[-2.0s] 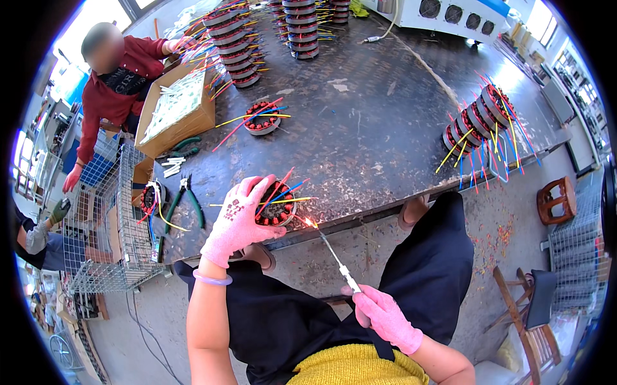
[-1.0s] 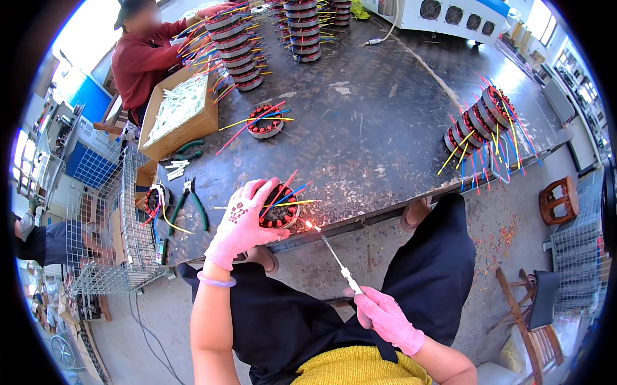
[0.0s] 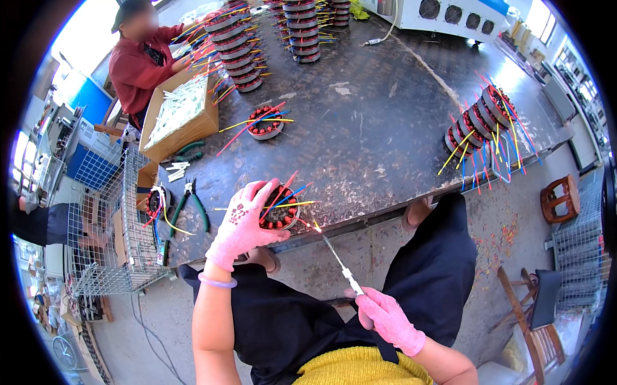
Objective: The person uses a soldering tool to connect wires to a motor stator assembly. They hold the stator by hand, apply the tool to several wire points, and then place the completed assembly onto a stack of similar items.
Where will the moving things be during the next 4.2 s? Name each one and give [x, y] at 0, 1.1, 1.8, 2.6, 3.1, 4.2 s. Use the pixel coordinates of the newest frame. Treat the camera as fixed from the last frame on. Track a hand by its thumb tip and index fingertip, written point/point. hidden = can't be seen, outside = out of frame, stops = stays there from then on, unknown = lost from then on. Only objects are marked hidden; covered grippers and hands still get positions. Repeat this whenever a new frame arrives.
thin metal soldering torch: [347, 273] [346, 273] [350, 273] [377, 256] stops
right hand: [360, 298]/[346, 294] [359, 298]/[345, 295] [361, 297]/[347, 295] [387, 282]/[374, 282] [388, 280]/[386, 300] [390, 278]/[373, 277]

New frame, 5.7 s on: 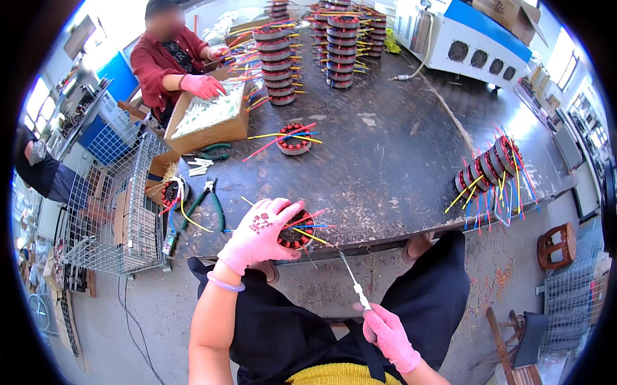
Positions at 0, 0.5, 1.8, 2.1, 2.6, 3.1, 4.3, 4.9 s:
right hand: [367, 313]/[355, 308] [361, 314]/[348, 311] [358, 312]/[343, 308] stops

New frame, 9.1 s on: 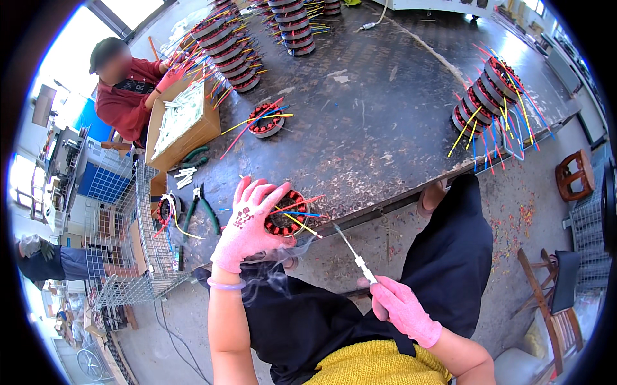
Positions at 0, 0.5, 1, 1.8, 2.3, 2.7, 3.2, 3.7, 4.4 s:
left hand: [289, 242]/[289, 185] [296, 237]/[284, 181] [294, 238]/[285, 181] [295, 237]/[289, 183] [303, 237]/[291, 179] [300, 236]/[291, 180] [295, 239]/[292, 183] [291, 241]/[291, 184] [290, 239]/[292, 183]
right hand: [374, 287]/[359, 284] [376, 289]/[361, 288] [375, 292]/[360, 289] [381, 285]/[366, 284] [383, 282]/[373, 289] [382, 283]/[369, 284] [377, 287]/[363, 283] stops

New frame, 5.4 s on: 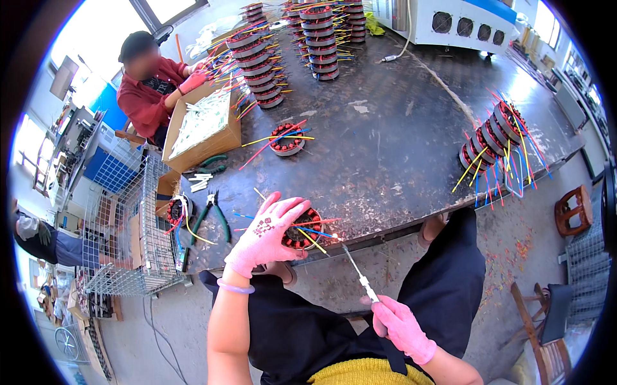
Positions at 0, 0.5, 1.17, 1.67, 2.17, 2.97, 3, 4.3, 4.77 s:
right hand: [374, 306]/[361, 303] [379, 303]/[369, 307] [381, 302]/[381, 319] [383, 300]/[381, 318] [381, 303]/[368, 298] [375, 307]/[361, 304] stops

